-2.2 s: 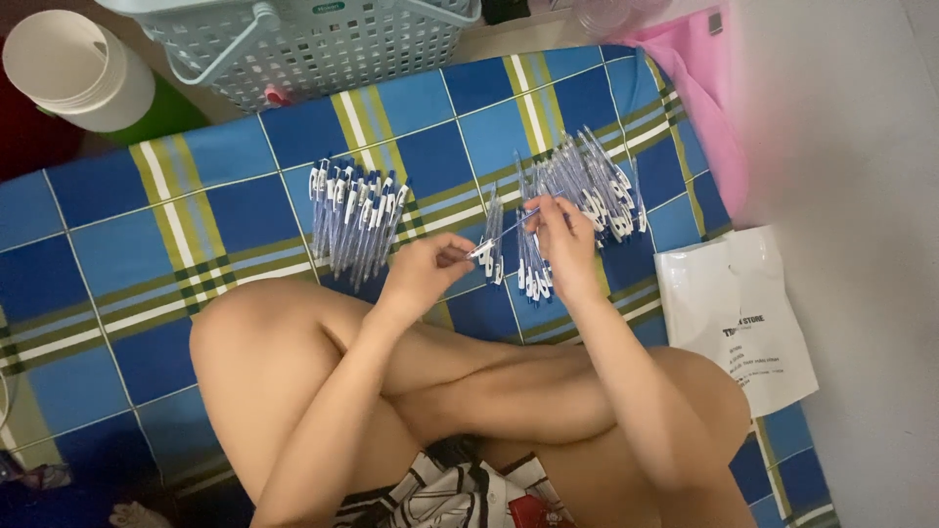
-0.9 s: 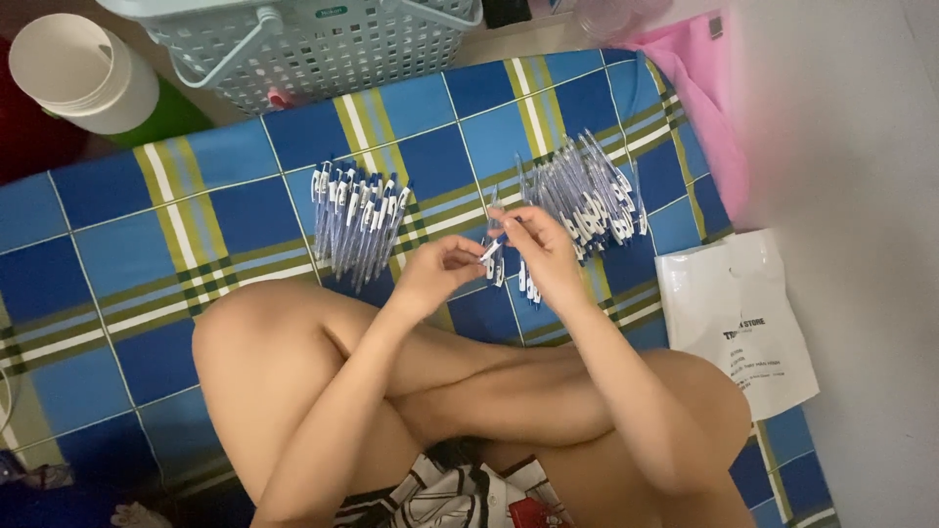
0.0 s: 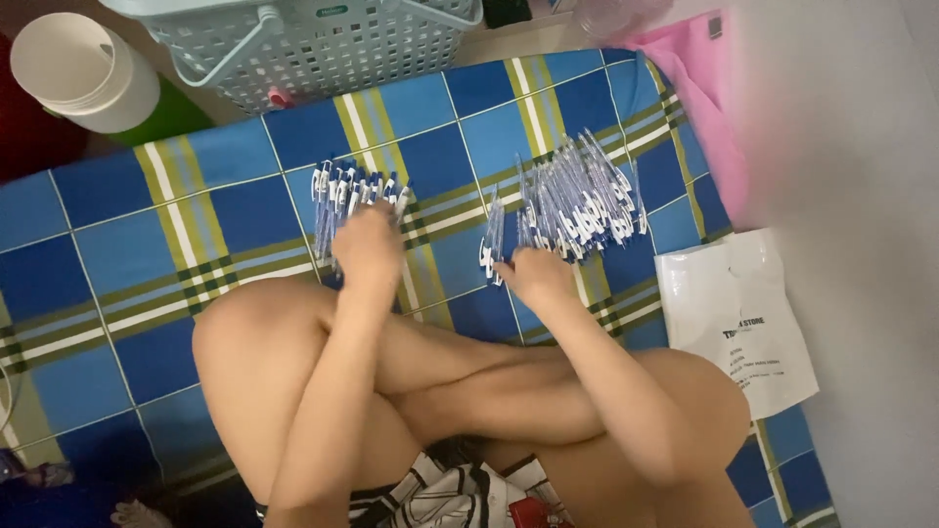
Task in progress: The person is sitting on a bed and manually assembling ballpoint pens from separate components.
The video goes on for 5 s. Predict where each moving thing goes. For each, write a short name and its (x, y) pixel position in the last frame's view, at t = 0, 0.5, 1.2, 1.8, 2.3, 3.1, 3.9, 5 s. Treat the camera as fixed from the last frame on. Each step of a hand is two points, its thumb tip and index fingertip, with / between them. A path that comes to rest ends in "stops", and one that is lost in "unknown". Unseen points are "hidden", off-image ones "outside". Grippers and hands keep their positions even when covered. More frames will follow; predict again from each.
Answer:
clear pen with white clip: (497, 245) (502, 245) (491, 259) (487, 242) (479, 239) (437, 222) (444, 243) (473, 244)
blue ink refill: hidden hidden hidden hidden hidden (485, 225) (503, 236) (500, 227)
left hand: (386, 226)/(394, 221) (352, 219)/(342, 212) (484, 269)/(481, 259) (483, 256)/(490, 252) (471, 246)/(474, 235) (429, 225)/(442, 218) (447, 228)/(447, 194) (468, 258)/(475, 239)
right hand: (497, 268)/(516, 282) (493, 270)/(505, 291) (506, 251)/(506, 252) (535, 197)/(528, 201) (509, 220)/(494, 225) (511, 228)/(504, 217) (519, 207)/(513, 225) (507, 215)/(510, 219)

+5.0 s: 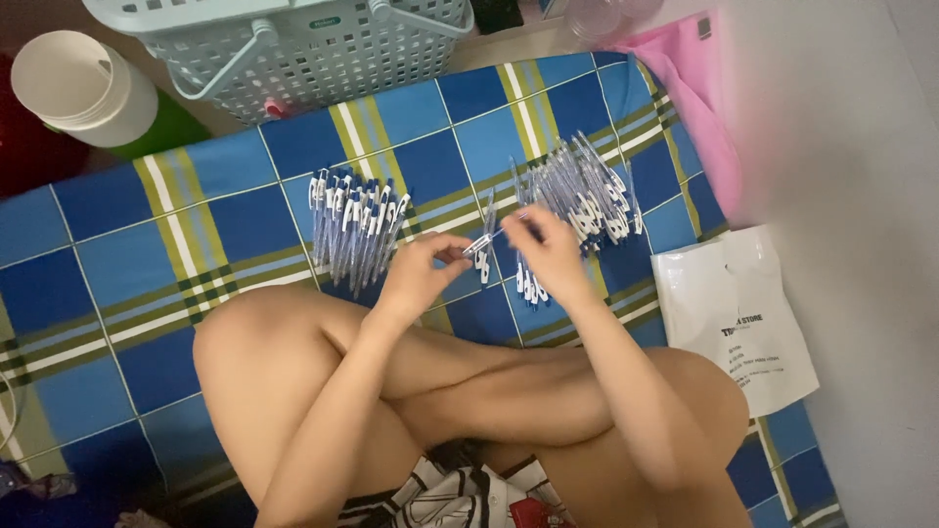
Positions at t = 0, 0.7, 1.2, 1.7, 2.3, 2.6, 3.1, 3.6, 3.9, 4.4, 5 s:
clear pen with white clip: (469, 251) (480, 259) (474, 253) (478, 257) (420, 224) (399, 215) hidden hidden hidden hidden hidden
clear pen with white clip: (487, 246) (487, 246) (487, 246) (487, 246) (487, 246) (491, 243) (488, 259) (480, 248) (476, 248) (476, 242) (431, 215)
left hand: (465, 265)/(472, 246) (479, 276)/(482, 258) (471, 269)/(475, 250) (473, 273)/(480, 257) (421, 249)/(423, 248) (397, 230)/(393, 216) (484, 256)/(507, 227) (485, 255)/(482, 246) (484, 252)/(481, 240) (460, 234)/(465, 230) (428, 218)/(437, 207)
right hand: (502, 220)/(506, 225) (518, 212)/(500, 208) (512, 226)/(498, 215) (502, 246)/(492, 229) (478, 277)/(500, 286) (481, 279)/(499, 292) (487, 272)/(490, 282) (505, 234)/(503, 235) (529, 201)/(529, 200) (485, 225)/(467, 244) (515, 219)/(512, 211)

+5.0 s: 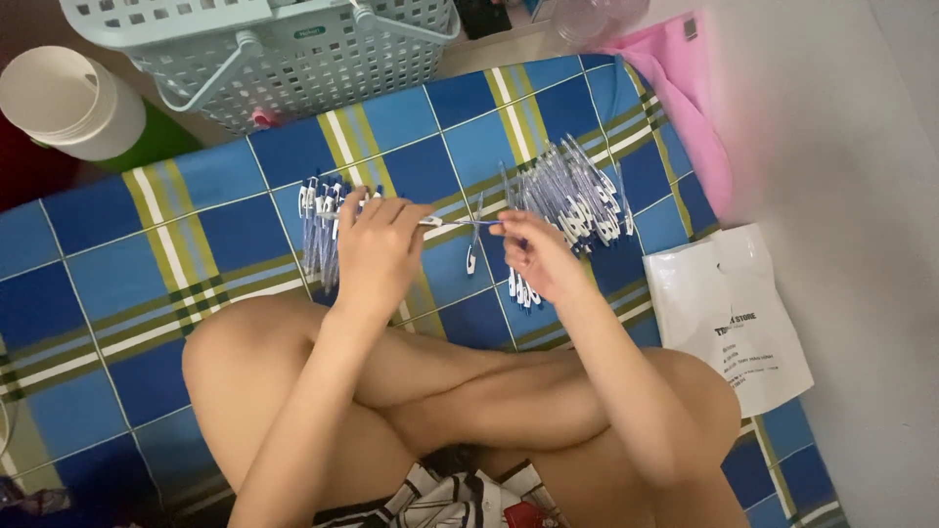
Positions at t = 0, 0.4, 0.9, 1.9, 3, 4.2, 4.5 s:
clear pen with white clip: (418, 221) (414, 239) (427, 266) (449, 257) (463, 261) (409, 235) (384, 221)
blue ink refill: (474, 221) (489, 228) (492, 243) (493, 229) (477, 246) hidden hidden
left hand: (417, 224)/(426, 213) (418, 240)/(418, 215) (426, 239)/(430, 219) (452, 265)/(455, 247) (466, 272)/(468, 256) (417, 243)/(420, 241) (384, 230)/(384, 223)
right hand: (506, 223)/(502, 215) (517, 205)/(509, 212) (506, 214)/(503, 230) (526, 201)/(521, 215) (483, 229)/(468, 230) (471, 251)/(464, 249) (476, 279)/(473, 262)

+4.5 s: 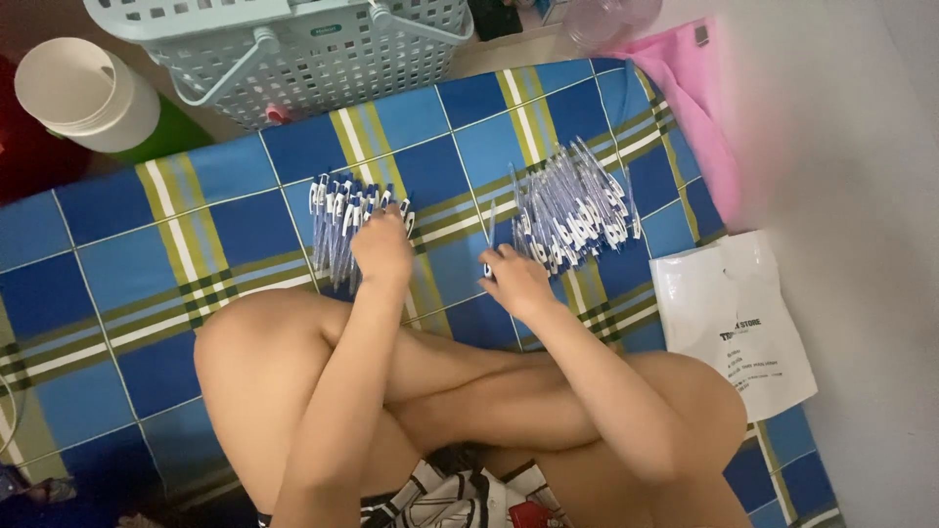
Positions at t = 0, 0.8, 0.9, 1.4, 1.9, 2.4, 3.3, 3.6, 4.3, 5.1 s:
clear pen with white clip: (489, 242) (482, 254) (484, 256) (487, 255) (478, 252) (478, 247) (434, 230) (437, 242) (454, 245) (470, 253)
left hand: (393, 229)/(393, 222) (479, 265)/(480, 241) (483, 264)/(487, 253) (483, 262)/(487, 253) (477, 263)/(480, 243) (468, 231)/(470, 236) (434, 233)/(436, 210) (438, 229)/(443, 211) (453, 252)/(463, 239) (464, 262)/(472, 247)
right hand: (483, 280)/(481, 263) (495, 239)/(503, 241) (494, 237)/(502, 241) (501, 233)/(506, 235) (539, 221)/(527, 210) (491, 233)/(475, 244) (533, 212)/(522, 207) (525, 220)/(518, 212) (551, 201)/(540, 205) (523, 222)/(505, 209)

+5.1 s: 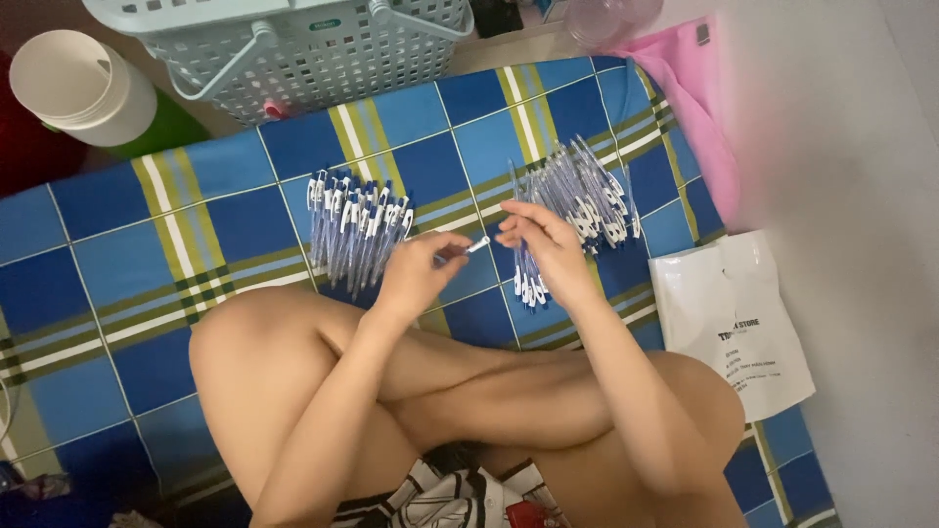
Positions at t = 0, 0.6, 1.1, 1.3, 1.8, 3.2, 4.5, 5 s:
clear pen with white clip: (468, 251) (485, 264) (473, 255) (479, 263) (391, 220) hidden hidden hidden
clear pen with white clip: hidden hidden hidden hidden hidden (577, 221) (486, 254) (488, 246)
left hand: (463, 260)/(470, 245) (481, 277)/(488, 261) (467, 265)/(474, 253) (469, 272)/(479, 263) (391, 231)/(393, 228) (477, 254)/(475, 234) (494, 261)/(499, 245) (477, 238)/(481, 239)
right hand: (522, 221)/(503, 207) (511, 218)/(507, 209) (507, 243)/(500, 234) (497, 252)/(499, 265) (538, 248)/(544, 246) (572, 228)/(585, 222) (545, 210)/(536, 209) (494, 230)/(473, 249)

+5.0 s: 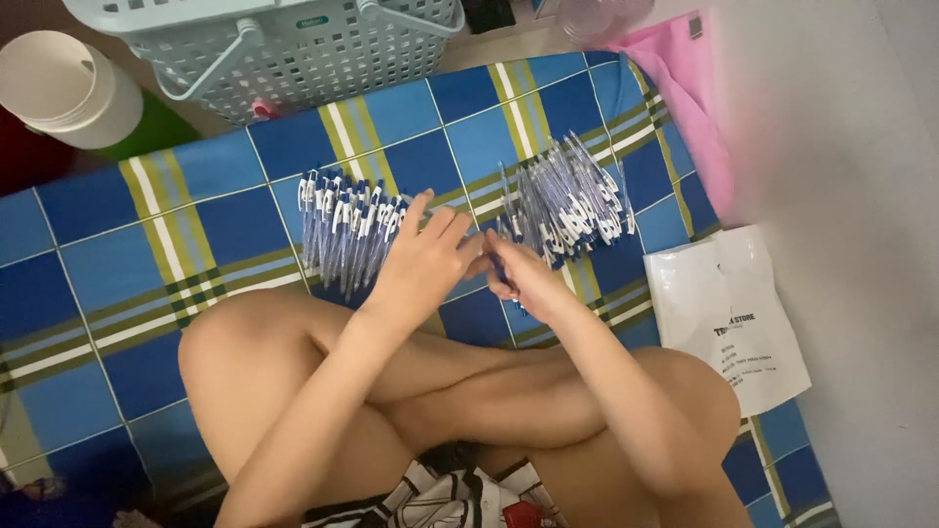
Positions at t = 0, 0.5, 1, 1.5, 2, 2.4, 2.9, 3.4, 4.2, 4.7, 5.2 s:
clear pen with white clip: (481, 246) (456, 230) (461, 234) (466, 233) (440, 218) (429, 231) (430, 254) (442, 244) (454, 255) (463, 262) (466, 260)
blue ink refill: hidden hidden hidden hidden (486, 222) (491, 222) (516, 233) (501, 236) (484, 236) stops
left hand: (470, 238)/(474, 239) (454, 236)/(457, 235) (458, 242)/(464, 234) (457, 217)/(457, 227) (418, 214)/(441, 206) (416, 236)/(435, 217) (424, 240)/(426, 207) (447, 261)/(445, 237) (457, 273)/(460, 251) (463, 277)/(468, 256) (464, 279)/(468, 258)
right hand: (487, 230)/(467, 249) (488, 244)/(474, 243) (495, 231)/(475, 232) (491, 235)/(472, 237) (518, 217)/(506, 218) (526, 211)/(516, 219) (534, 202)/(528, 233) (537, 204)/(525, 221) (493, 224)/(486, 221) (503, 222)/(492, 214) (491, 232)/(486, 224)

